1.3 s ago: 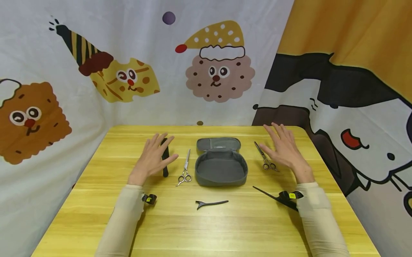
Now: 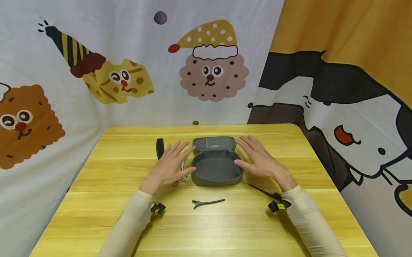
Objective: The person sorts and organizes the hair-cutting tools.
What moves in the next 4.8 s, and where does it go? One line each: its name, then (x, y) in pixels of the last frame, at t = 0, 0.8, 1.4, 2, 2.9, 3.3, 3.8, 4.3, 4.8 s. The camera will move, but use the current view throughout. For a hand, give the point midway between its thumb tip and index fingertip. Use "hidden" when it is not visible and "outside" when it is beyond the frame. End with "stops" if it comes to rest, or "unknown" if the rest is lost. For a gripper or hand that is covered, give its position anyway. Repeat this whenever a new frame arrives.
silver hair-cutting scissors: (182, 167) (182, 167) (182, 167) (182, 167) (182, 169) (182, 168) (181, 162) (184, 150) (198, 147)
left hand: (195, 158) (195, 166) (188, 167) (186, 171) (181, 174) (181, 174) (180, 167) (185, 153) (198, 150)
right hand: (237, 151) (233, 160) unknown

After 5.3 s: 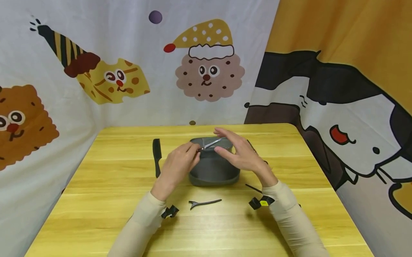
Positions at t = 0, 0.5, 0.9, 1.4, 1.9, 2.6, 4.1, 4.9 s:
silver hair-cutting scissors: (203, 148) (207, 152) (208, 151) (207, 147) (206, 147) (205, 148) (189, 144) (184, 146)
left hand: (200, 151) (204, 154) (204, 153) (204, 149) (202, 149) (200, 153) (186, 148) (181, 151)
right hand: (216, 139) (213, 153) (214, 153) (217, 148) (218, 147) (217, 147) (230, 142) (231, 153)

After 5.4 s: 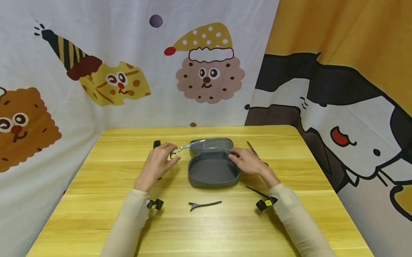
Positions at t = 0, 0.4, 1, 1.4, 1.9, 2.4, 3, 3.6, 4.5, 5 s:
silver hair-cutting scissors: (183, 147) (182, 147) (181, 146) (181, 146) (181, 145) (182, 145) (183, 144) (187, 143) (195, 142) (198, 141)
left hand: (180, 153) (179, 153) (178, 151) (178, 151) (179, 148) (181, 147) (182, 146) (186, 145) (194, 143) (197, 142)

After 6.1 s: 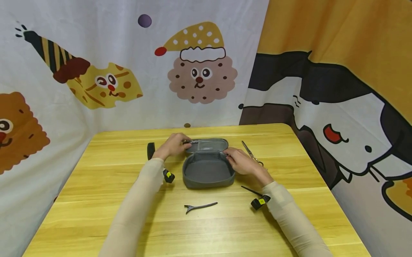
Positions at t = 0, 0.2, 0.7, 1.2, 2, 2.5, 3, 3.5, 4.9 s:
silver hair-cutting scissors: (194, 142) (195, 142) (197, 142) (198, 143) stops
left hand: (192, 143) (195, 143) (199, 143) (200, 143) (201, 143) (201, 144) (202, 143) (208, 145) (204, 160)

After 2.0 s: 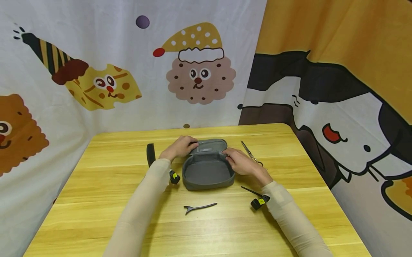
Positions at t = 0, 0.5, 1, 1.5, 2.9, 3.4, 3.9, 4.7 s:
left hand: (200, 144) (200, 145) (201, 143) (207, 145) (203, 160) (204, 168) (212, 176) (210, 189)

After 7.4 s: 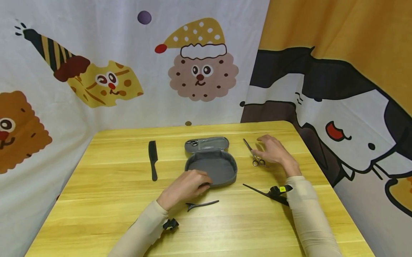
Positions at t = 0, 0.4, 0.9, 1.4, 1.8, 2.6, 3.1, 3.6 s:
silver thinning scissors: (253, 153) (253, 153) (254, 152) (255, 152) (256, 152) (256, 150) (256, 146) (253, 144)
right hand: (256, 145) (252, 151) (253, 150) (255, 152) (257, 154) (256, 150) (255, 145) (253, 142)

